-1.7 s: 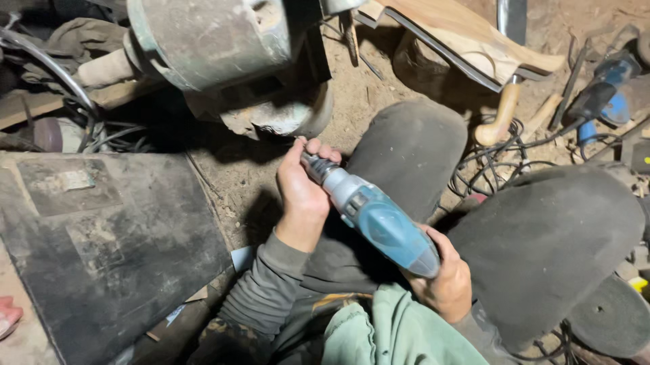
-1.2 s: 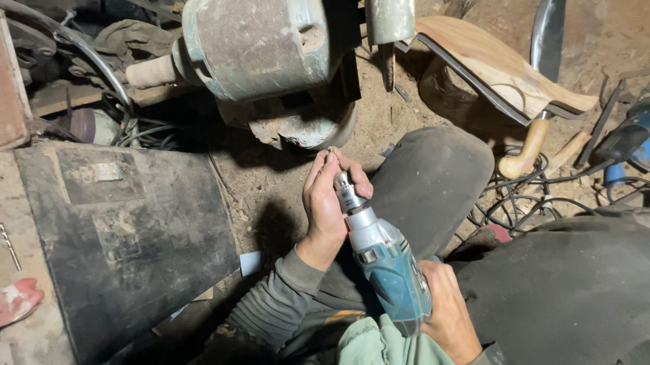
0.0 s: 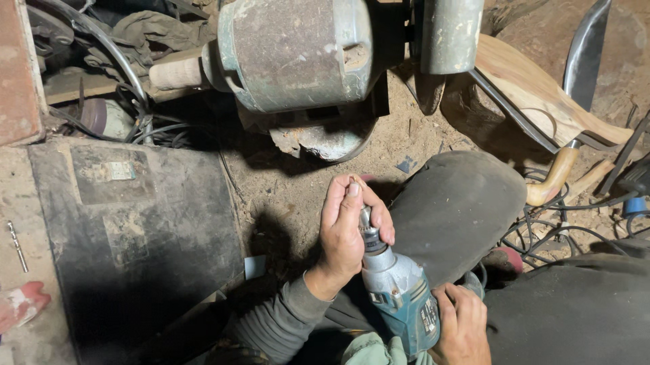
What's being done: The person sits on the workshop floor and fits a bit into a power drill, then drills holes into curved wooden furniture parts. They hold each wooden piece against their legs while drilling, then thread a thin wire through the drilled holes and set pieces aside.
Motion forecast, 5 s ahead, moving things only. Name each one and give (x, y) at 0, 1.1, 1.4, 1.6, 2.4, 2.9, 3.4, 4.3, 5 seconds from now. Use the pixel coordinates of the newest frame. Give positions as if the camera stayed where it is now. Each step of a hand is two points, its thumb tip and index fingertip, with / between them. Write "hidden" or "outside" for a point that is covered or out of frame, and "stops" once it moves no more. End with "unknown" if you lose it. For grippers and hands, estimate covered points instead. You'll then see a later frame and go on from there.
teal power drill: (398, 294) (403, 319) (410, 320) (405, 312) (402, 305) (404, 306) (405, 309) (411, 314) (403, 306)
thin drill bit: (353, 182) hidden hidden (361, 199) (363, 208) (364, 208) (365, 206) hidden (365, 207)
left hand: (354, 185)/(368, 189) (387, 178)/(395, 186) (378, 195)/(387, 203) (358, 192)/(371, 194) (357, 198)/(365, 201) (355, 201)/(363, 203) (360, 196)/(370, 196) (374, 181)/(383, 193) (357, 194)/(373, 190)
right hand: (415, 323)/(438, 286) (364, 263)/(361, 253) (389, 273)/(377, 259) (389, 256)/(387, 236) (385, 260)/(381, 219) (380, 260)/(369, 224) (370, 263)/(378, 226) (383, 260)/(367, 248) (384, 256)/(374, 238)

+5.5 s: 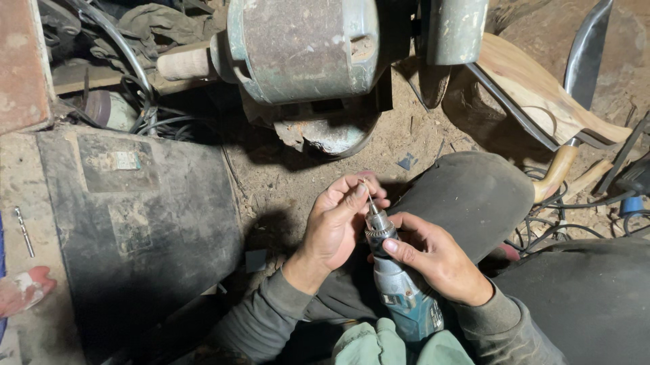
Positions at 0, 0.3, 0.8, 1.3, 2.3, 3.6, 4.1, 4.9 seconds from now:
right hand: (388, 243)/(375, 234) (391, 245)/(375, 225) (391, 243)/(384, 212) (396, 236)/(389, 208) (384, 241)/(377, 203) (382, 240)/(376, 196) stops

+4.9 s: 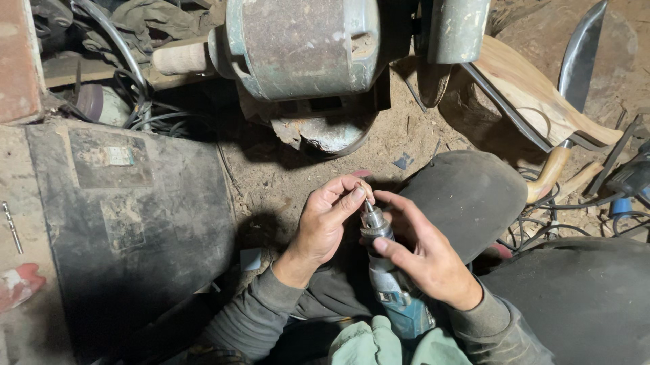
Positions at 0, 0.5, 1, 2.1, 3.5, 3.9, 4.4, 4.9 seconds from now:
teal power drill: (397, 293) (397, 294) (397, 293) (397, 292) outside (621, 160) (583, 167) (572, 176)
thin drill bit: (366, 199) (366, 200) (365, 199) (363, 190) hidden (566, 36) (599, 25) (613, 30)
left hand: (359, 192)/(366, 197) (363, 194)/(368, 203) (359, 190)/(367, 197) (371, 219)/(386, 215) outside (605, 55)/(600, 72) (637, 68)/(626, 78) (627, 84)/(609, 96)
right hand: (376, 243)/(376, 194) (371, 246)/(376, 193) (377, 238)/(372, 196) (380, 245)/(381, 205) outside (601, 212)/(645, 196) (537, 220)/(575, 188) (541, 222)/(588, 187)

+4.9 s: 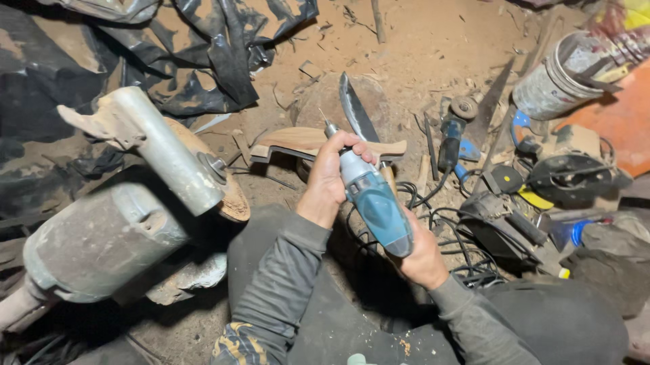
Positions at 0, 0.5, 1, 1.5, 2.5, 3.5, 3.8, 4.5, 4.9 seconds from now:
teal power drill: (374, 203) (387, 192) (646, 229) outside (615, 179) (535, 156) (522, 153) (493, 180) (451, 206)
thin drill bit: (323, 115) hidden hidden hidden hidden (409, 92) (412, 96) (383, 156) (372, 181)
large knife with wooden handle: (363, 127) (363, 127) (365, 134) (366, 135) (420, 165) stops
thick curved wooden piece: (310, 143) (310, 143) (310, 143) (310, 143) (310, 143) (344, 126) (323, 107) (372, 216) (375, 221)
left hand: (355, 137)/(353, 147) (338, 125)/(363, 138) (394, 198)/(368, 198) (400, 187)/(374, 185) (424, 196)/(415, 194) (351, 152)/(333, 111) (333, 126)/(304, 93) (372, 178)/(384, 179) (377, 183)/(383, 185)
right hand: (384, 243)/(391, 201) (390, 256)/(399, 215) (614, 283)/(585, 257) (596, 280)/(593, 245) (580, 250)/(573, 215) (546, 225)/(524, 190) (538, 214)/(518, 181) (514, 234)/(492, 217) (477, 246)/(458, 236)

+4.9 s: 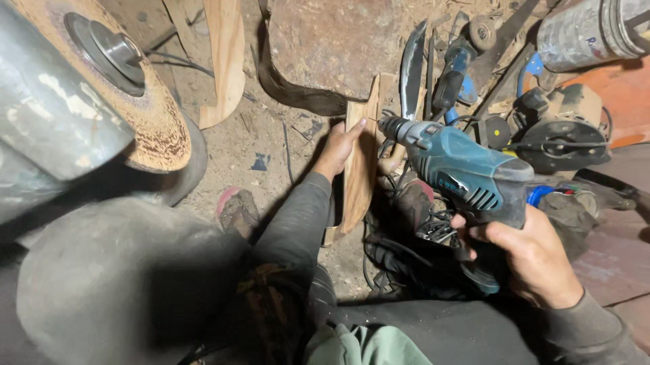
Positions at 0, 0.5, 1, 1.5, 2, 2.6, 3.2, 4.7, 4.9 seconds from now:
teal power drill: (467, 174) (437, 163) (432, 158) (432, 152) (430, 150) (436, 150) (471, 121) (455, 121) (452, 121)
thin drill bit: (372, 120) (352, 111) (351, 107) (350, 105) (349, 104) (351, 104) (372, 95) stops
thick curved wooden piece: (359, 167) (370, 162) (372, 167) (371, 165) (373, 165) (378, 169) (390, 166) stops
left hand: (366, 116)/(370, 119) (370, 120)/(367, 114) (355, 123)/(365, 113) (355, 122)/(363, 112) (356, 125)/(361, 111) (351, 122)/(366, 116) (375, 132)/(371, 110) (374, 126)/(369, 105) (370, 124)/(368, 107)
right hand: (487, 230)/(465, 211) (451, 223)/(435, 202) (443, 213)/(428, 190) (442, 210)/(430, 188) (442, 207)/(427, 184) (452, 206)/(436, 186) (500, 173)/(481, 157) (479, 170)/(463, 154) (475, 169)/(465, 162)

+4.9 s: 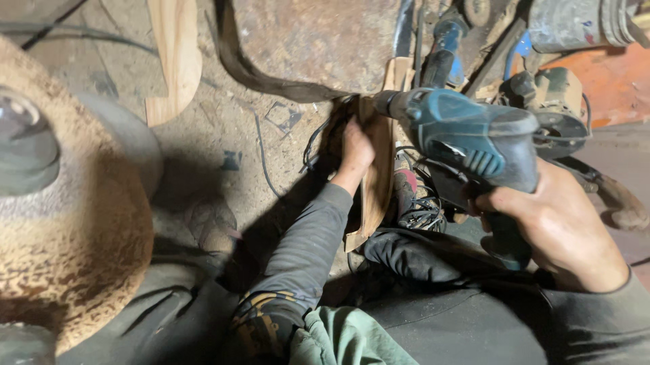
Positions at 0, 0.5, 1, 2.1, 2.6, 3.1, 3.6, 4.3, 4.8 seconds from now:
teal power drill: (469, 137) (467, 138) (468, 137) (466, 136) (462, 135) (463, 136) (462, 134) (492, 132) (511, 123)
thin drill bit: (368, 97) (377, 97) (377, 96) (375, 96) (374, 96) (373, 96) (371, 95) (379, 90) hidden
thick curved wooden piece: (378, 164) (379, 167) (379, 166) (379, 166) (380, 166) (381, 165) (380, 166) (377, 166) (352, 163)
left hand: (358, 116)/(354, 95) (359, 116)/(354, 92) (360, 123)/(354, 96) (357, 118)/(354, 96) (358, 118)/(355, 92) (362, 120)/(357, 92) (358, 118)/(358, 97) (371, 122)/(373, 95) (378, 97)/(374, 97)
right hand: (495, 197)/(480, 184) (489, 201)/(480, 176) (491, 202)/(478, 186) (487, 202)/(475, 188) (483, 200)/(477, 167) (488, 200)/(476, 182) (488, 197)/(475, 182) (518, 197)/(495, 173) (536, 188)/(507, 166)

